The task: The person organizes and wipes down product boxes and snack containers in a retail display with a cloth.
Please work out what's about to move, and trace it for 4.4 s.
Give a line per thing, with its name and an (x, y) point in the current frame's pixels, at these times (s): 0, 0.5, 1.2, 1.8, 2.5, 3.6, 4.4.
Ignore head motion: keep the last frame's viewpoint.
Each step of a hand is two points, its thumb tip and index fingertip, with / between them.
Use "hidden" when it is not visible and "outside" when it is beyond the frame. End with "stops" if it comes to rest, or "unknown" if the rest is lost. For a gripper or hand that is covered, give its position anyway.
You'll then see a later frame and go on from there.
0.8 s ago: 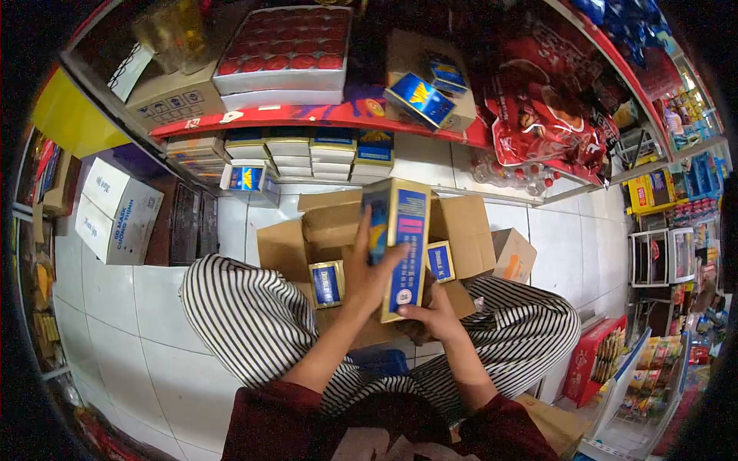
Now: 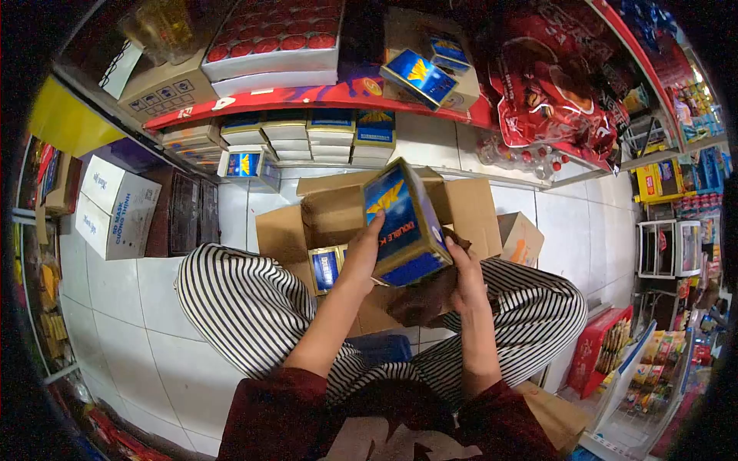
blue and gold Double K carton: (404, 225) (458, 260) (464, 284) (456, 280) (476, 291) (486, 327) (440, 309)
dark brown cloth: (424, 294) (488, 276) (495, 291) hidden hidden (481, 258) (469, 255)
left hand: (380, 212)/(393, 221) (415, 242)/(427, 249) (437, 267)/(462, 285) (431, 289)/(463, 303) (460, 300)/(449, 253) (440, 289)/(447, 290) (428, 301)/(429, 278)
right hand: (448, 242)/(444, 233) (490, 252)/(497, 217) (525, 271)/(493, 227) (538, 268)/(504, 233) (541, 257)/(504, 234) (558, 277)/(521, 242) (532, 248)/(483, 235)

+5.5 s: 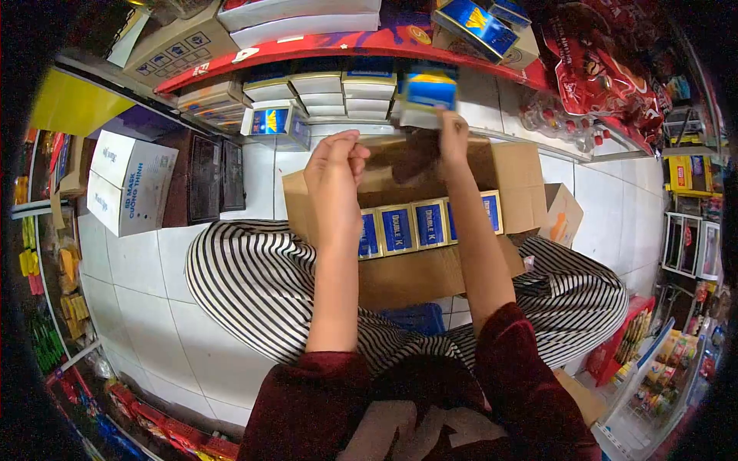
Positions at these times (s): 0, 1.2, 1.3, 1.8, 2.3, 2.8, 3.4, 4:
blue and gold Double K carton: (428, 97) (422, 80) stops
dark brown cloth: (415, 156) (432, 141) (430, 138) (430, 279) (414, 312) (402, 298) (406, 303) (456, 290)
blue and gold Double K carton: (430, 224) (430, 224) (430, 224) (430, 224) (443, 220) (441, 188) (440, 189) (450, 211)
left hand: (347, 139)/(358, 136) (360, 154)/(367, 153) (364, 160)/(372, 159) (423, 215)/(416, 201) (462, 235)/(433, 203) (449, 216)/(433, 165) (454, 200)/(437, 172) (395, 196)/(339, 123)
right hand: (447, 109)/(446, 112) (428, 109)/(442, 98) (433, 120)/(446, 102) (446, 291)/(450, 272) (422, 311)/(420, 296) (418, 309)/(418, 296) (423, 311)/(419, 297) (486, 259)/(463, 245)

